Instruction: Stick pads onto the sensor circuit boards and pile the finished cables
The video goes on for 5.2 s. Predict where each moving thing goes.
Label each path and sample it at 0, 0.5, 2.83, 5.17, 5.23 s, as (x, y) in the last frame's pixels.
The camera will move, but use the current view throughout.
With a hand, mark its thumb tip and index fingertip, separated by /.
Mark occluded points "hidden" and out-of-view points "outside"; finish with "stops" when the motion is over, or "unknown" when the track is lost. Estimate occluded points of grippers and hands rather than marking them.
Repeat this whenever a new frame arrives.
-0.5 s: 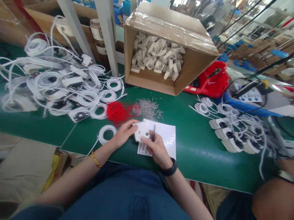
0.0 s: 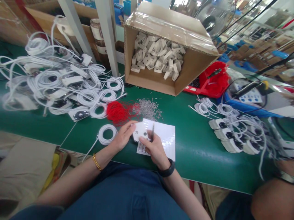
white sensor unit with coiled cable: (136, 134) (135, 132) (137, 131) (145, 136) (144, 136)
white plastic sensor cover: (141, 131) (139, 129) (159, 137) hidden (151, 135)
metal tweezers: (153, 133) (151, 132) (179, 140) hidden hidden
left hand: (135, 125)/(139, 125) (137, 134)/(139, 119) (142, 143)/(137, 125) (148, 143)/(146, 130) (147, 142)/(146, 129)
right hand: (140, 137)/(140, 131) (138, 137)/(139, 129) (175, 137)/(167, 138) unknown

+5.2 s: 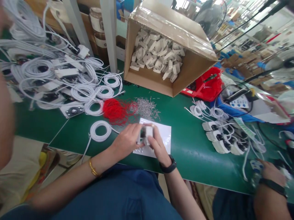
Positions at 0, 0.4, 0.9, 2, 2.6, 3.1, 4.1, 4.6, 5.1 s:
white sensor unit with coiled cable: (142, 136) (142, 136) (141, 136) (139, 136) (144, 136) (147, 137) stops
white plastic sensor cover: (149, 135) (150, 135) (148, 134) (143, 134) (145, 138) (147, 141) stops
metal tweezers: hidden hidden hidden (147, 133) hidden hidden (168, 110) (163, 126) (165, 129)
left hand: (145, 143)/(144, 129) (144, 143)/(145, 129) (144, 146)/(143, 127) (144, 145)/(147, 124) unknown

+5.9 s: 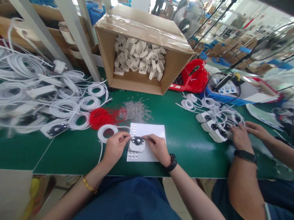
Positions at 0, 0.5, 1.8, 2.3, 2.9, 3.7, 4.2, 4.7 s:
white sensor unit with coiled cable: (137, 142) (137, 142) (137, 142) (137, 142) (138, 143) (137, 144) (137, 150) (249, 149)
white plastic sensor cover: (137, 147) (137, 147) (137, 147) (137, 147) (137, 149) (136, 149) (135, 156) (194, 136)
metal tweezers: (150, 139) (155, 115) (150, 157) (149, 157) (142, 149) (142, 149) (142, 154) (198, 138)
left hand: (129, 137)/(130, 138) (129, 136)/(130, 139) (115, 158)/(114, 147) (123, 148)/(123, 143) (129, 157)/(134, 156) (118, 144)/(110, 140) (76, 148)/(67, 143) (255, 119)/(280, 111)
right hand: (147, 139)/(142, 139) (153, 120)/(155, 120) (149, 152)/(144, 151) (145, 156)/(145, 140) (141, 151)/(141, 136) (142, 151)/(141, 136) (137, 158)/(137, 142) (186, 139)/(198, 130)

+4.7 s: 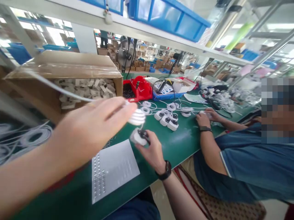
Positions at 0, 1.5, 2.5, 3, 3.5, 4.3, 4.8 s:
white sensor unit with coiled cable: (140, 136) (118, 134) stops
white plastic sensor cover: (138, 139) hidden hidden hidden hidden (123, 135) (123, 135)
metal tweezers: (146, 138) hidden hidden hidden (71, 187) (92, 182) (103, 179)
white sensor unit with coiled cable: hidden outside hidden outside (83, 192) (85, 188) (90, 189)
left hand: (120, 121)/(134, 110) outside unknown

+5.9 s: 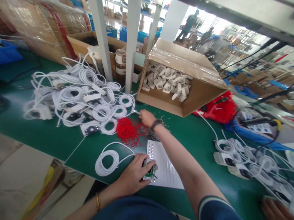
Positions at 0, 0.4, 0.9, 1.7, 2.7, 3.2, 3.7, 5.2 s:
metal tweezers: (137, 113) (137, 114) (174, 106) (180, 129) (196, 148) (196, 154) (186, 153) (161, 167)
white sensor unit with coiled cable: (150, 169) (149, 169) (150, 171) (150, 171) (161, 173) (152, 160) (154, 165) (151, 162)
thin red rubber ring: hidden hidden (159, 116) (172, 137) (174, 155) hidden hidden hidden
left hand: (146, 182)/(156, 163) (147, 182)/(156, 163) (147, 180)/(156, 162) (150, 181)/(155, 163) (160, 191)/(164, 167) (154, 175)/(154, 151) (156, 179)/(155, 156) (157, 172)/(157, 153)
right hand: (141, 117)/(140, 117) (139, 119)/(140, 118) (165, 112)/(166, 111) (179, 132)/(177, 134) (185, 148)/(184, 150) (188, 152)/(186, 152) (177, 157)/(179, 159) (158, 168)/(156, 168)

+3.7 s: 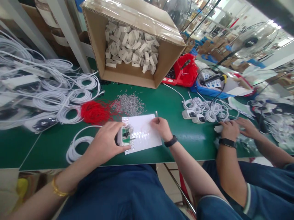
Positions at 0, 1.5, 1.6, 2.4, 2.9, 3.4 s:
metal tweezers: (157, 117) (129, 134) (130, 130) (130, 127) (135, 119) (122, 118)
white sensor unit with coiled cable: (125, 135) (122, 134) (122, 133) (119, 134) (117, 137) (117, 135)
left hand: (129, 146)/(125, 127) (128, 139)/(126, 124) (128, 141)/(126, 125) (125, 144)/(122, 126) (122, 147)/(120, 128) (121, 147)/(110, 125)
right hand: (150, 123)/(152, 124) (128, 135)/(124, 136) (127, 131)/(125, 132) (125, 129)/(125, 133) (123, 125)/(126, 127) (116, 124)/(113, 124)

